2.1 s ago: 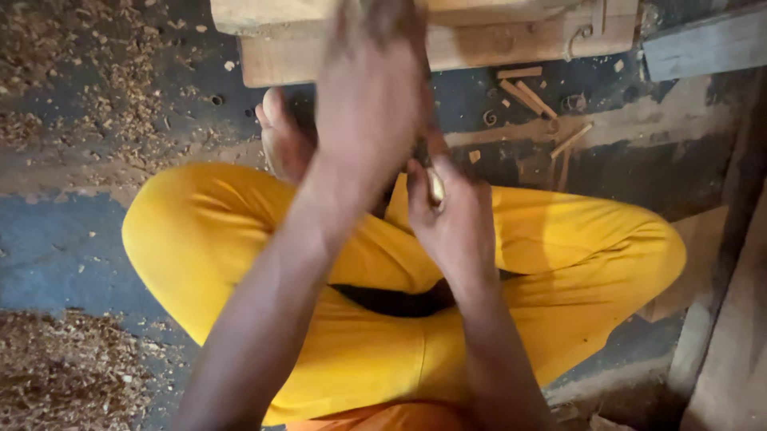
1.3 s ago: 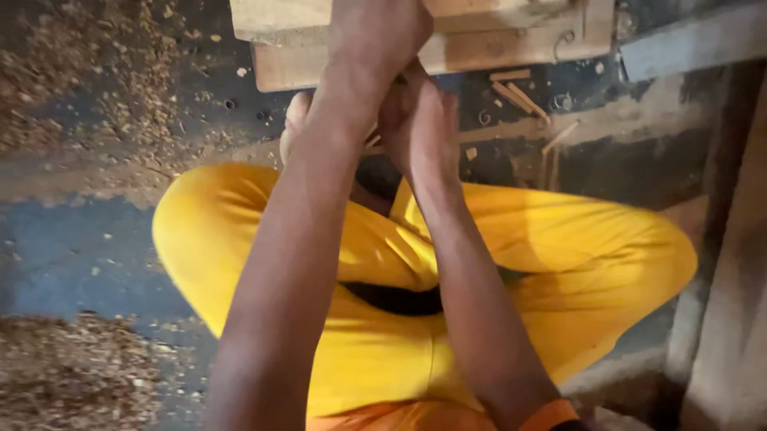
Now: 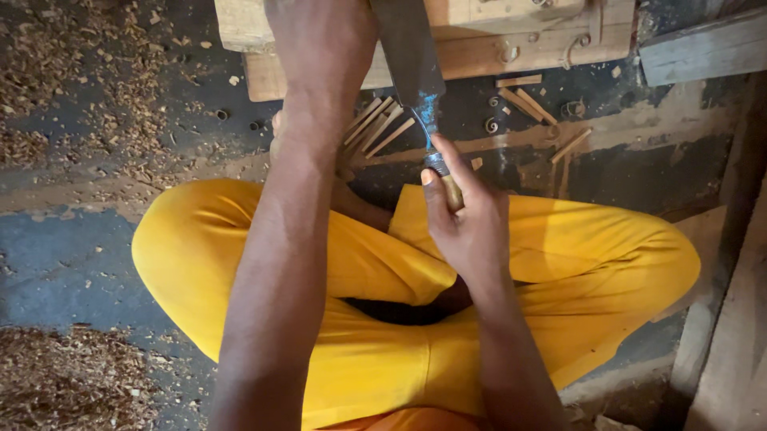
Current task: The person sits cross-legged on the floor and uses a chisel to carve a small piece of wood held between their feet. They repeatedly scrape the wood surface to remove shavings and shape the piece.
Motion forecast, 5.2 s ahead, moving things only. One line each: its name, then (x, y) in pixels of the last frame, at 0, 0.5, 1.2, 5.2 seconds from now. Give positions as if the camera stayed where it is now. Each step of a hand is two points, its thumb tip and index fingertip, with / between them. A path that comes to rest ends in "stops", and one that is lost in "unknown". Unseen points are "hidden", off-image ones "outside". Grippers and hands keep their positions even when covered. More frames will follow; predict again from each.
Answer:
wide chisel with wooden handle: (423, 98) (407, 83) (454, 18) (414, 124)
right hand: (425, 174)/(436, 137) (414, 148)/(416, 103) (432, 118)/(449, 71) (394, 121)/(402, 103)

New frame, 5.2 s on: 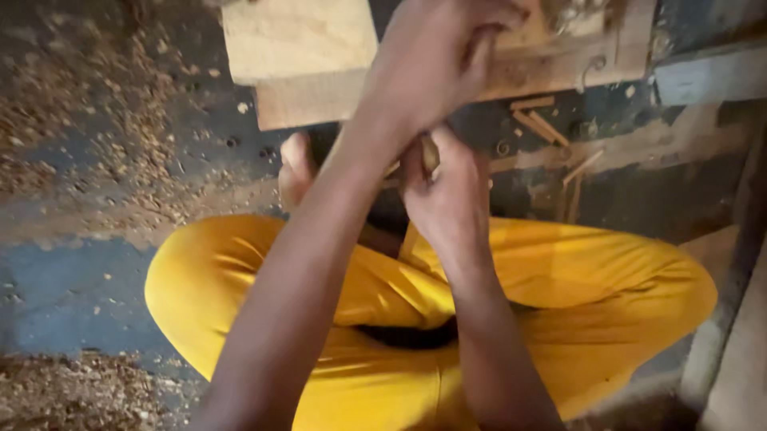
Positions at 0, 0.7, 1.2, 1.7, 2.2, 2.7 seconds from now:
wide chisel with wooden handle: (427, 146) (432, 71) (427, 97) (420, 117) (415, 73) (449, 71)
left hand: (486, 25)/(519, 4) (527, 413)/(575, 409) (498, 417)/outside (472, 364)/(474, 397) (411, 283)/(375, 293) (420, 283)/(389, 282)
right hand: (406, 143)/(413, 124) (426, 139)/(443, 94) (420, 140)/(437, 91) (405, 136)/(424, 91) (419, 135)/(431, 89) (452, 158)/(462, 114)

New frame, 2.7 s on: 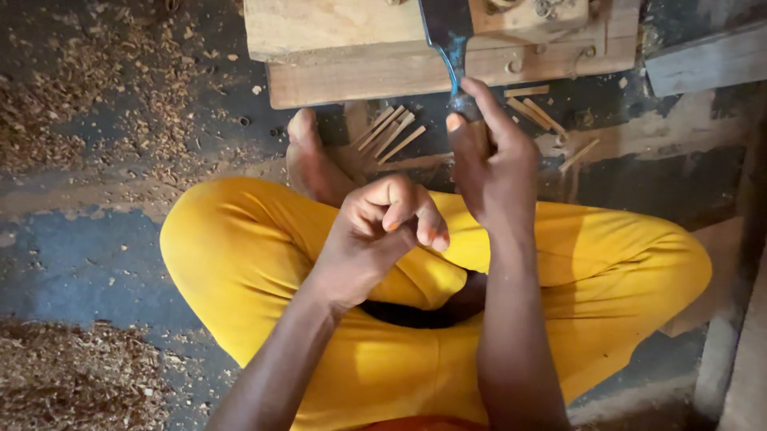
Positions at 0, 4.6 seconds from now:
wide chisel with wooden handle: (451, 43) (430, 101)
right hand: (453, 125)/(462, 86) (433, 171)/(442, 134)

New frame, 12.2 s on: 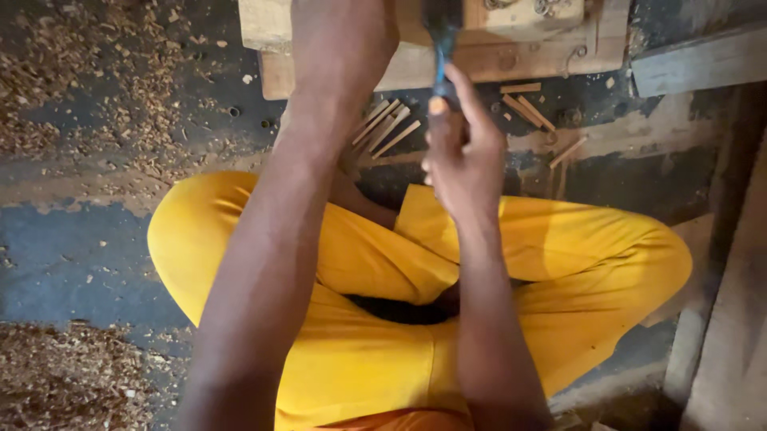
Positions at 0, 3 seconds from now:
wide chisel with wooden handle: (443, 29) (416, 60)
left hand: (379, 5)/(378, 7) (413, 18)/(411, 6)
right hand: (434, 114)/(446, 74) (408, 84)/(418, 36)

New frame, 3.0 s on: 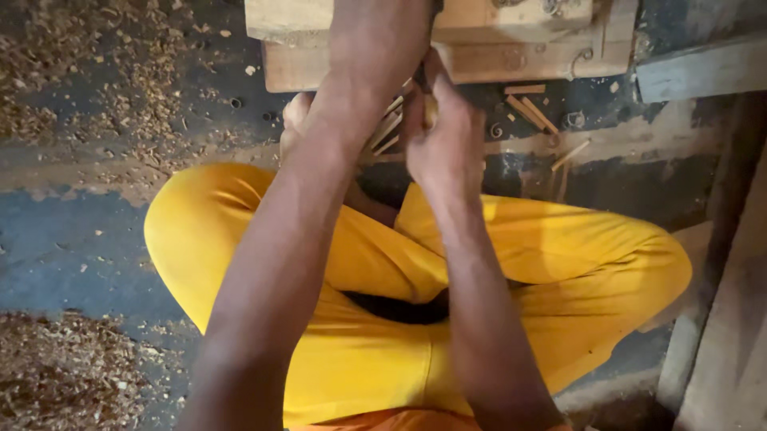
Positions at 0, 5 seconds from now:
wide chisel with wooden handle: (424, 60) (419, 100)
left hand: (421, 18)/(420, 6) (412, 31)/(412, 26)
right hand: (415, 84)/(427, 35) (409, 119)/(420, 73)

